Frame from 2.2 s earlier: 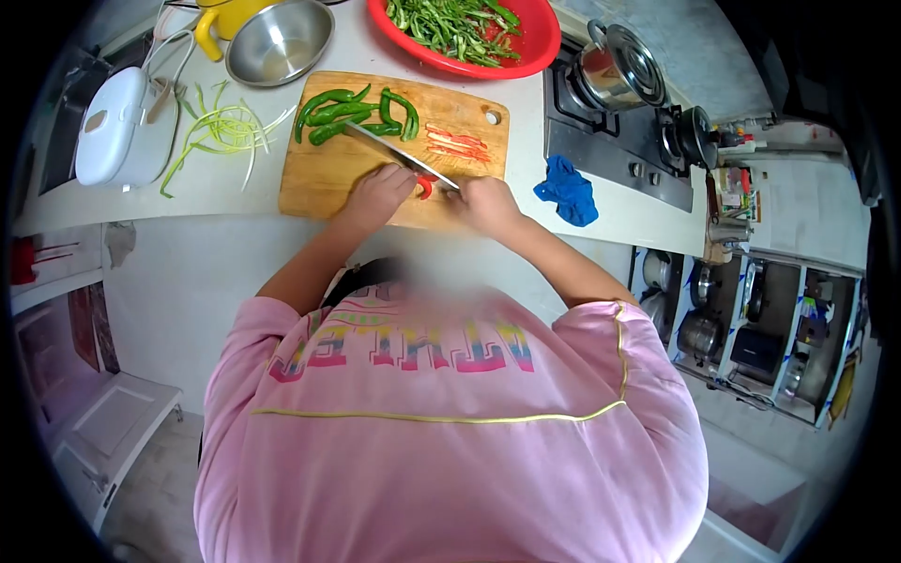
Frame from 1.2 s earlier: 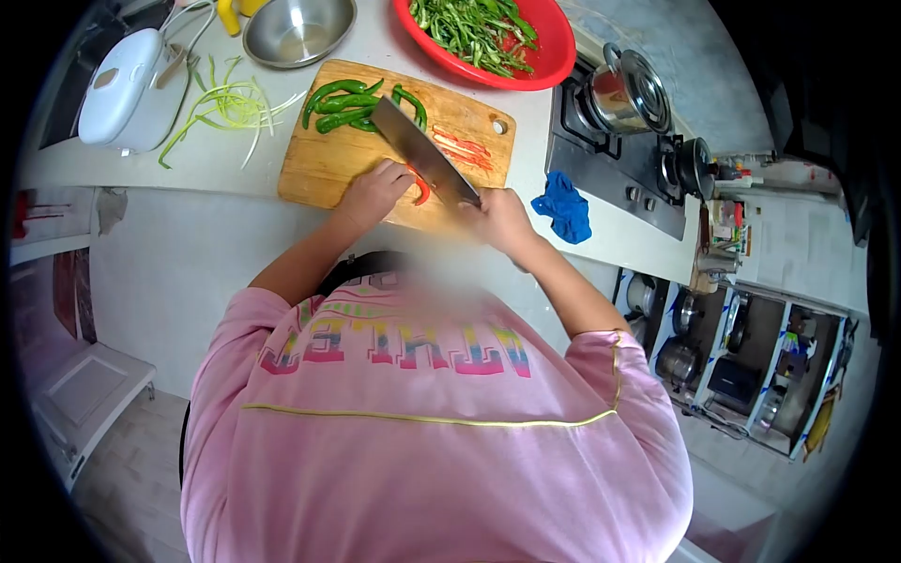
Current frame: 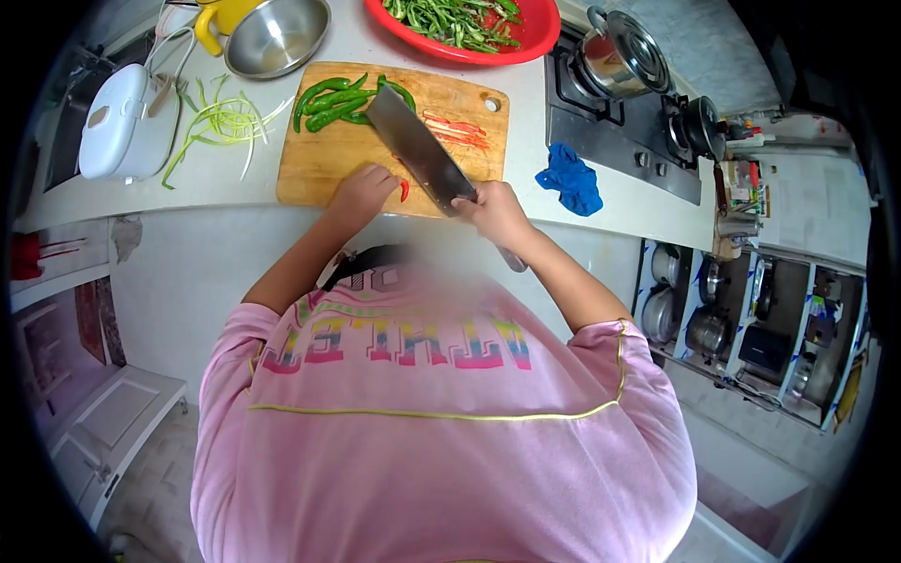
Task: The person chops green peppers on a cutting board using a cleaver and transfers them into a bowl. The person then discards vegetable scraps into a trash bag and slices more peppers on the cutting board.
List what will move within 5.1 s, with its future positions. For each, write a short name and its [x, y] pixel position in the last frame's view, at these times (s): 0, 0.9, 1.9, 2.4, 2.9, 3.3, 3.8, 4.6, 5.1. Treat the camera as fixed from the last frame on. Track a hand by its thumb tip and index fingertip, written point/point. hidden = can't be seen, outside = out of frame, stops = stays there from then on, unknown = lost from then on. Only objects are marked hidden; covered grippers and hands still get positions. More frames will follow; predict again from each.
steel cleaver: [422, 151] [397, 164] [490, 130] [497, 156] [474, 150] [412, 154] [381, 141] [396, 135] [402, 153]
red chili pepper piece: [404, 187] [400, 188] [444, 155] [439, 146] stops
short green pepper: [358, 118] [358, 118] [358, 118] [396, 117] [401, 148] [389, 164] [370, 159] stops
left hand: [387, 191]/[395, 183] [388, 194]/[390, 189] [433, 152]/[436, 151] [387, 129]/[387, 119] [386, 156]/[394, 142] [384, 185]/[393, 174] stops
right hand: [454, 205]/[465, 210] [445, 210]/[457, 211] [502, 194]/[506, 205] [508, 214]/[510, 223] [492, 206]/[495, 213] [455, 202]/[468, 205] [424, 183]/[433, 182] [431, 185]/[445, 184] [447, 200]/[460, 200]

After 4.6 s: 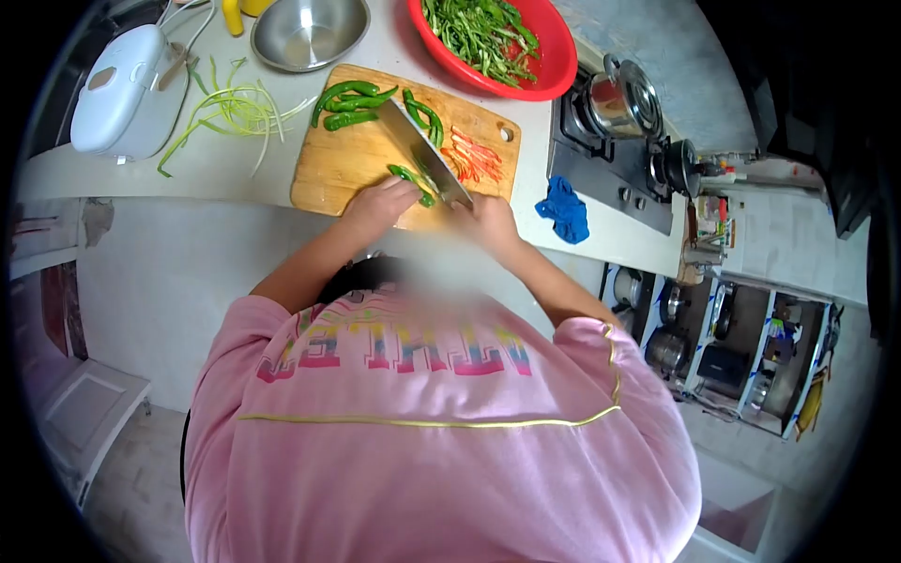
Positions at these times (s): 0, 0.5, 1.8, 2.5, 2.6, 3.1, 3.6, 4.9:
steel cleaver: [425, 155] [429, 173] [451, 151] [427, 181] [423, 182] [437, 151] [421, 182] [529, 183]
left hand: [403, 203]/[416, 195] [402, 203]/[416, 195] [404, 207]/[412, 201] [404, 207]/[418, 198] [404, 207]/[418, 198] [402, 210]/[412, 203] [404, 209]/[414, 203] [461, 140]/[473, 132]
right hand: [454, 209]/[465, 208] [469, 224]/[478, 225] [464, 207]/[469, 209] [468, 229]/[480, 233] [469, 229]/[478, 231] [463, 206]/[473, 204] [468, 228]/[475, 229] [527, 238]/[524, 246]

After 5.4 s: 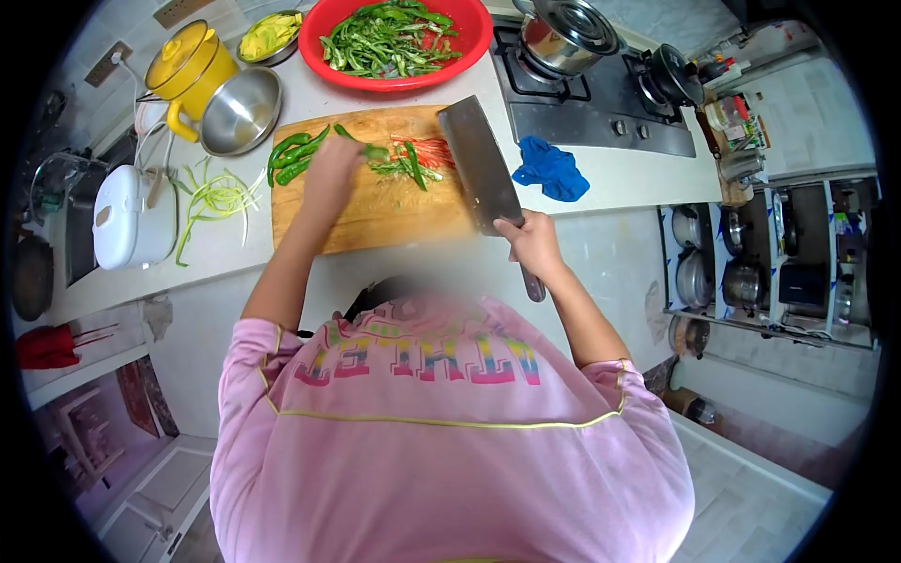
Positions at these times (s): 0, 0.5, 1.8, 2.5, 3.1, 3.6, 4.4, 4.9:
steel cleaver: [481, 166] [392, 190] [378, 169] [366, 179] [374, 197] [352, 188] [395, 175] [373, 199]
curved green pepper: [370, 151] [368, 203] [360, 204] [362, 204] [368, 212] [370, 212] [370, 211] hidden
left hand: [360, 159]/[362, 151] [369, 221]/[376, 209] [364, 224]/[371, 213] [365, 225]/[373, 215] [345, 219]/[352, 206] [346, 219]/[353, 208] [348, 217]/[352, 204] [283, 168]/[284, 165]
right hand: [497, 223]/[501, 233] [435, 229]/[447, 229] [412, 212]/[427, 212] [407, 218]/[420, 216] [424, 230]/[437, 230] [403, 219]/[417, 217] [429, 220]/[449, 231] [414, 229]/[421, 223]

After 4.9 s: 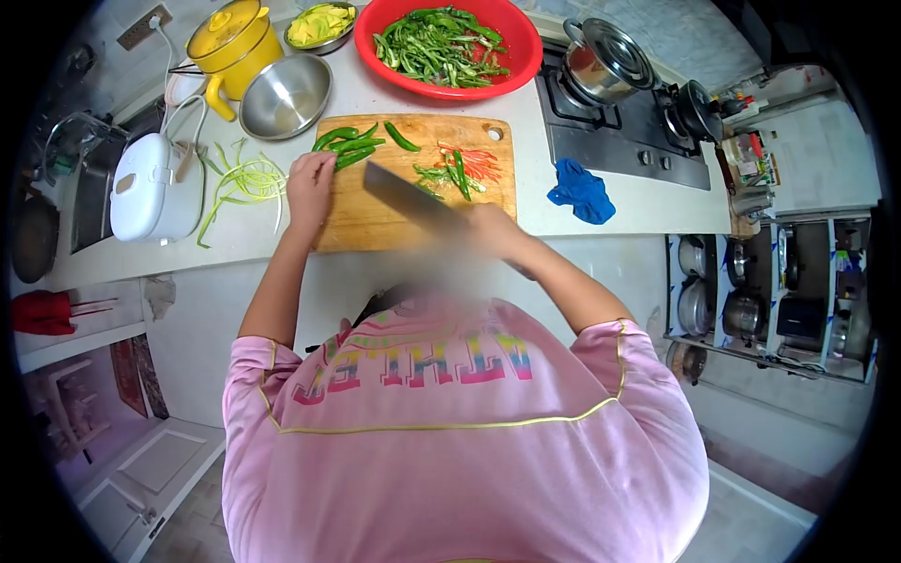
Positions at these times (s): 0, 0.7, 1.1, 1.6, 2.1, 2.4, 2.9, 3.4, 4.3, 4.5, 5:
steel cleaver: [417, 203] [506, 164] [431, 185] [427, 194] [428, 192] [428, 187] [403, 180] [425, 191] [422, 191] [415, 186] [425, 178]
small tapered green pepper: [400, 138] [413, 182] [413, 206] [420, 203] [422, 206] [418, 207] [421, 205] [425, 213] [423, 214] [424, 214] [416, 207]
left hand: [332, 160]/[332, 157] [403, 195]/[415, 183] [398, 220]/[410, 207] [404, 220]/[415, 208] [406, 219]/[416, 207] [406, 226]/[416, 214] [406, 223]/[419, 212] [407, 222]/[417, 213] [405, 224]/[414, 216] [407, 225]/[414, 217] [400, 227]/[410, 216]
right hand: [455, 235]/[462, 230] [520, 220]/[525, 231] [465, 231]/[477, 235] [471, 231]/[484, 234] [465, 231]/[477, 230] [466, 231]/[482, 228] [448, 220]/[459, 221] [468, 232]/[480, 234] [463, 233]/[478, 240] [449, 229]/[467, 235] [458, 223]/[474, 226]

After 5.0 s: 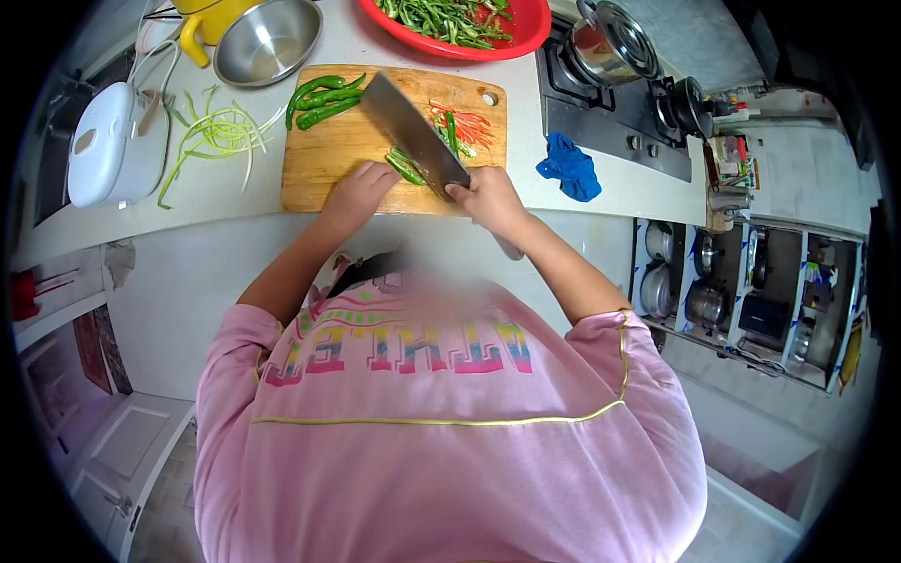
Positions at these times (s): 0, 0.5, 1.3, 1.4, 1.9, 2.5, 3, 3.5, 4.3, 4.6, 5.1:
steel cleaver: [417, 137] [405, 153] [481, 120] [494, 124] [510, 143] [487, 132] [430, 153] [423, 153] [431, 143] [405, 129] [433, 151]
thick green pepper: [325, 111] [325, 111] [325, 111] [325, 111] [331, 105] [427, 179] [430, 173] [427, 172] [423, 163] stops
left hand: [384, 188]/[396, 177] [390, 180]/[400, 171] [392, 179]/[399, 175] [403, 171]/[407, 167] [339, 118]/[339, 106] [412, 189]/[426, 178] [399, 182]/[415, 165] stops
right hand: [449, 189]/[464, 193] [449, 200]/[458, 200] [494, 178]/[501, 191] [504, 182]/[511, 199] [515, 205]/[518, 216] [500, 193]/[502, 201] [474, 199]/[487, 203] [469, 196]/[486, 198] [467, 193]/[487, 195] [444, 175]/[456, 178] [471, 201]/[484, 206]

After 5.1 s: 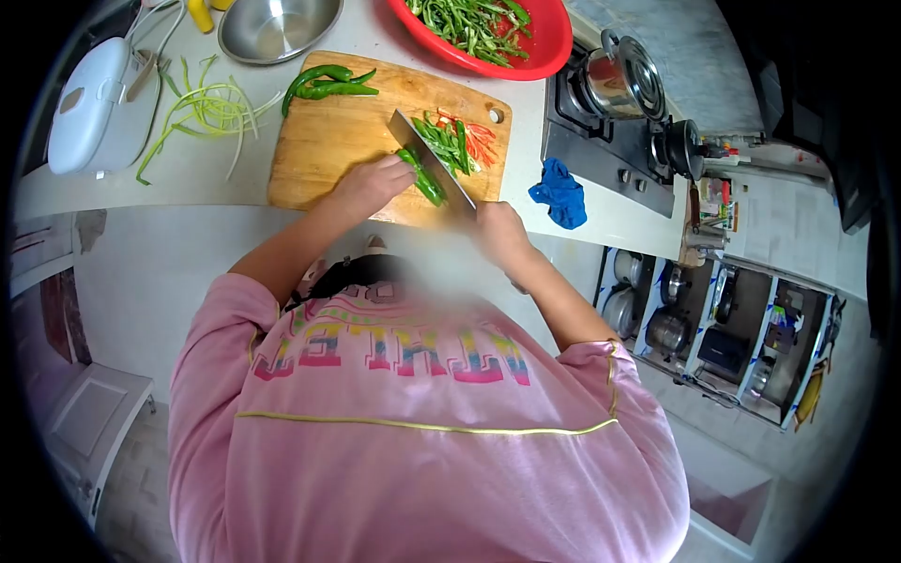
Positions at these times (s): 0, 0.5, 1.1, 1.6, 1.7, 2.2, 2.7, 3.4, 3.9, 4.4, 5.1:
steel cleaver: [434, 163] [443, 148] [416, 142] [426, 159] [425, 158] [450, 137] [428, 159] [444, 155] [422, 162] [420, 133] [427, 169]
right hand: [465, 220]/[477, 227] [467, 210]/[478, 211] [447, 200]/[459, 200] [461, 219]/[473, 220] [458, 218]/[468, 220] [463, 201]/[472, 198] [457, 217]/[471, 223] [462, 212]/[475, 219] [458, 219]/[468, 225] [448, 192]/[456, 192] [462, 225]/[472, 228]

